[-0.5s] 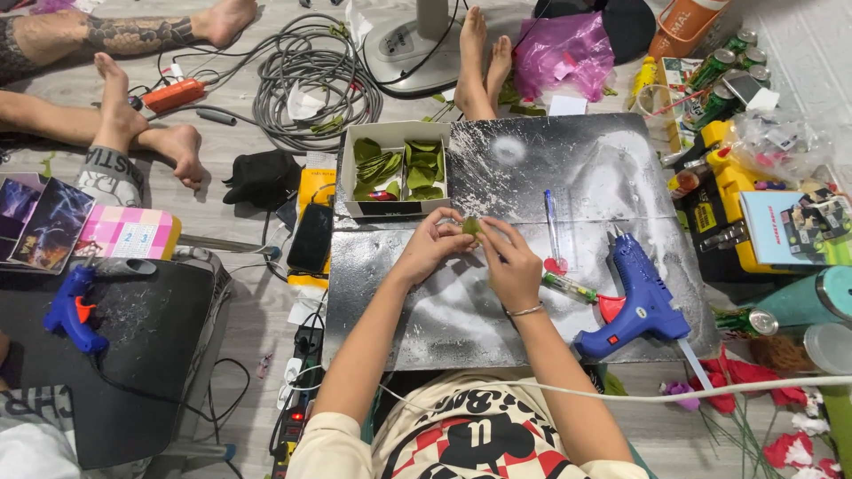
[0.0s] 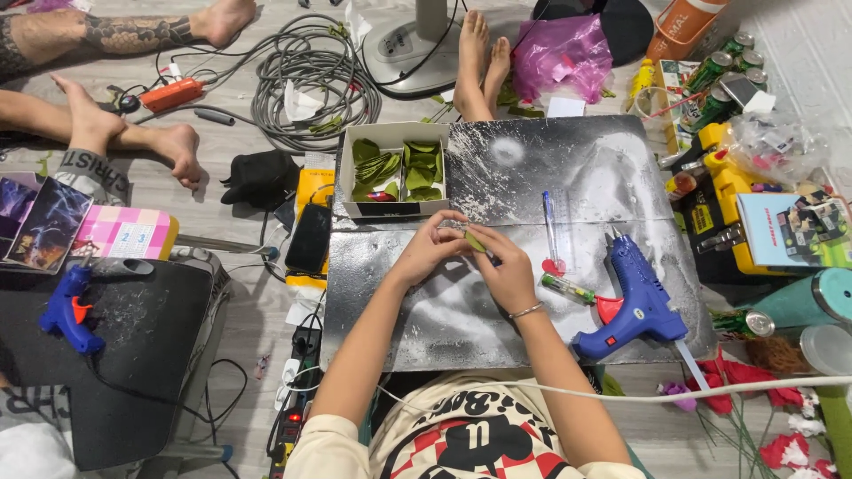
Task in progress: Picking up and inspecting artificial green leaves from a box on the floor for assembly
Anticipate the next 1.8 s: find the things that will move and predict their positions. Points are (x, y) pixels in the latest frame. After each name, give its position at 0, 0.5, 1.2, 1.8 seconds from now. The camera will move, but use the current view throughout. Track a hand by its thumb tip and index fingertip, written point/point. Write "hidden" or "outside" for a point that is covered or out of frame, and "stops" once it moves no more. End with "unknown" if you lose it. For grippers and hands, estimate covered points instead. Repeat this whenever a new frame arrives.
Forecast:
right hand: (469, 248)/(464, 230) (483, 240)/(498, 209) (487, 237)/(494, 214) (487, 236)/(483, 223)

